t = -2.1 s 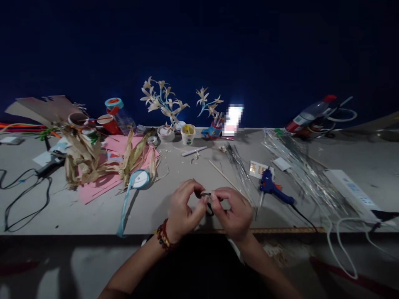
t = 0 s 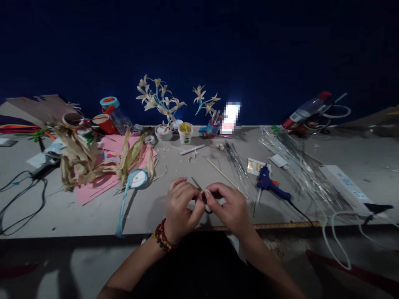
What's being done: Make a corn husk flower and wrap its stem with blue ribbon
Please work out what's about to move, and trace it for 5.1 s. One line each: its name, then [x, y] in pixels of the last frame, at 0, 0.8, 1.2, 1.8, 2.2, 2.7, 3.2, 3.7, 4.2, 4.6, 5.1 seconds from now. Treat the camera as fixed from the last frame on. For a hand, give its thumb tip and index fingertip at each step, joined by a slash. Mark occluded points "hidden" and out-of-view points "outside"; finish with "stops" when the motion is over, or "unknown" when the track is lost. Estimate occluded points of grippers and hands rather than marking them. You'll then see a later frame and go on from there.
small corn husk petal: [203, 195] [218, 189] [220, 186] [203, 201] [204, 197] [203, 202] [203, 197] [207, 193] [208, 192] [206, 192] [218, 190]
left hand: [199, 196]/[202, 204] [198, 197]/[200, 206] [197, 197]/[200, 205] [201, 200]/[198, 208] [201, 199]/[202, 200] [199, 196]/[199, 202] [198, 199]/[204, 199] [191, 197]/[197, 194] [190, 192]/[193, 196] [200, 194]/[203, 196] [195, 193]/[197, 199]
right hand: [207, 193]/[205, 196] [221, 189]/[218, 187] [222, 185]/[220, 187] [208, 205]/[207, 205] [206, 192]/[204, 198] [210, 201]/[205, 201] [208, 199]/[203, 199] [213, 197]/[210, 199] [213, 193]/[211, 196] [207, 194]/[204, 193] [219, 188]/[217, 189]

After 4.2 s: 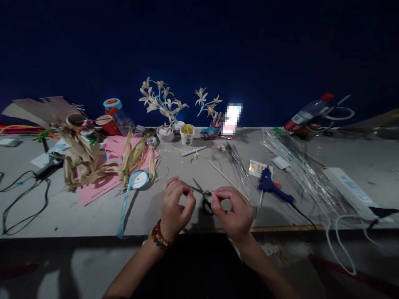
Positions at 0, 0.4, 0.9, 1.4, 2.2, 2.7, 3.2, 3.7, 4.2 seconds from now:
small corn husk petal: [210, 194] [208, 194] [220, 192] [203, 166] hidden hidden hidden hidden hidden
short corn husk piece: hidden hidden hidden hidden hidden hidden hidden [191, 189] [202, 193]
left hand: [191, 194]/[195, 197] [201, 195]/[204, 198] [197, 195]/[199, 200] [187, 191]/[189, 191] [157, 180]/[158, 179] [149, 177]/[151, 178] [152, 177]/[152, 180] [186, 197]/[185, 201] [195, 203]/[193, 210]
right hand: [215, 195]/[213, 198] [209, 195]/[206, 195] [221, 190]/[218, 191] [205, 168]/[204, 170] [204, 180]/[203, 184] [217, 193]/[214, 195] [220, 195]/[217, 197] [197, 198]/[193, 191] [198, 194]/[200, 197]

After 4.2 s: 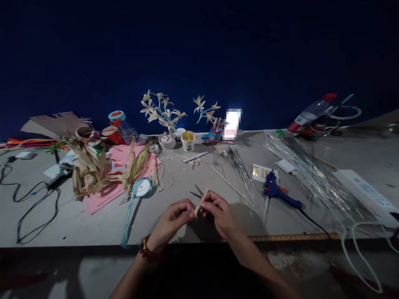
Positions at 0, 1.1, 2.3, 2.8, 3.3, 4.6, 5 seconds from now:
short corn husk piece: [201, 201] [162, 171] [162, 171] [162, 171] [162, 171] hidden hidden
wide corn husk leaf: [155, 171] [155, 171] [189, 190] [193, 190] [192, 189] [144, 163] hidden
long narrow corn husk strip: hidden hidden hidden hidden hidden [232, 189] [202, 200]
left hand: [195, 211]/[194, 218] [145, 181]/[141, 180] [191, 205]/[189, 209] [193, 206]/[188, 212] [193, 206]/[194, 210] [147, 173]/[147, 171] [194, 205]/[194, 206]
right hand: [199, 202]/[201, 205] [194, 206]/[195, 213] [192, 207]/[197, 209] [192, 206]/[198, 208] [195, 207]/[200, 209] [226, 196]/[234, 204] [202, 200]/[205, 204]

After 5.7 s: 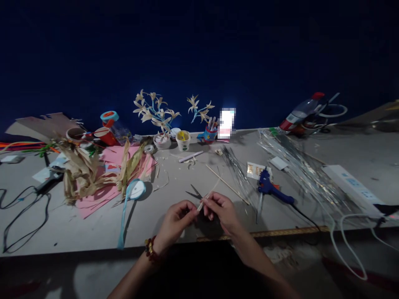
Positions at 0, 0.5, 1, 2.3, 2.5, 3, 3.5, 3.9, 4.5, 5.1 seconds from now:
wooden skewer: [227, 184] [225, 182] [200, 205] [188, 206] [193, 207] [190, 211] [196, 209] [200, 212] [193, 210] [190, 211]
long narrow corn husk strip: [207, 197] [202, 190] [212, 188] [198, 204] [196, 201] [201, 206] [197, 212] [204, 206] [198, 204] [197, 202]
left hand: [199, 210]/[196, 215] [192, 203]/[190, 208] [197, 202]/[196, 207] [194, 209]/[191, 212] [194, 208]/[192, 211] [193, 210]/[190, 213] [191, 210]/[189, 215] [193, 208]/[191, 213] [195, 211]/[192, 216] [195, 212]/[193, 216]
right hand: [203, 198]/[203, 205] [230, 184]/[229, 187] [203, 202]/[202, 207] [195, 206]/[199, 221] [198, 206]/[199, 221] [197, 210]/[197, 226] [203, 209]/[205, 226] [205, 209]/[201, 220] [201, 210]/[203, 227] [197, 214]/[202, 230]

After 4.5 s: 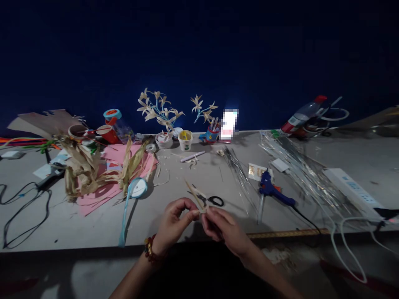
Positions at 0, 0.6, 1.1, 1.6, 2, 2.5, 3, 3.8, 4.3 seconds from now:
long narrow corn husk strip: [201, 203] [199, 201] [200, 206] [200, 205] [201, 210] [200, 209] [201, 213] [202, 210] [201, 201]
left hand: [199, 210]/[195, 215] [198, 211]/[196, 215] [200, 211]/[198, 216] [200, 211]/[198, 215] [200, 211]/[199, 216] [198, 210]/[197, 216] [197, 212]/[196, 216] [203, 218]/[201, 218] [200, 214]/[197, 215]
right hand: [205, 209]/[206, 226] [200, 213]/[204, 229] [203, 212]/[205, 227] [202, 211]/[203, 226] [204, 207]/[210, 229] [204, 210]/[211, 230] [206, 208]/[212, 230] [207, 211]/[215, 235] [202, 212]/[206, 235]

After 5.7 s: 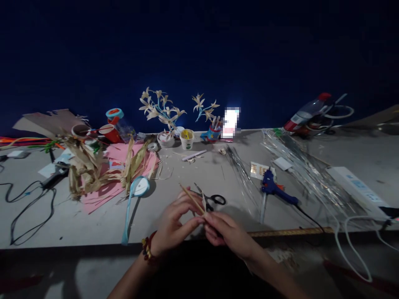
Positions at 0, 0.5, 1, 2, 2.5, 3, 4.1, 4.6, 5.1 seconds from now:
black scissors: [208, 199] [208, 199] [208, 199] [208, 199] [208, 199] [208, 202] [200, 216] [199, 217] [203, 215]
wooden skewer: [203, 212] [206, 215] [246, 189] [226, 197] stops
long narrow corn husk strip: [204, 203] [206, 209] [206, 213] [209, 205] [205, 205] [180, 198] [185, 194] stops
left hand: [203, 222]/[201, 218] [203, 224]/[202, 222] [197, 220]/[197, 223] [202, 215]/[205, 218] [203, 216]/[202, 217] [182, 202]/[179, 201] [189, 197]/[186, 200] stops
right hand: [205, 213]/[211, 232] [206, 214]/[216, 236] [242, 192]/[241, 209] [213, 193]/[214, 200] [201, 204]/[207, 211] [218, 211]/[215, 204] [197, 230]/[199, 228] [196, 232]/[201, 230] [198, 225]/[207, 228]

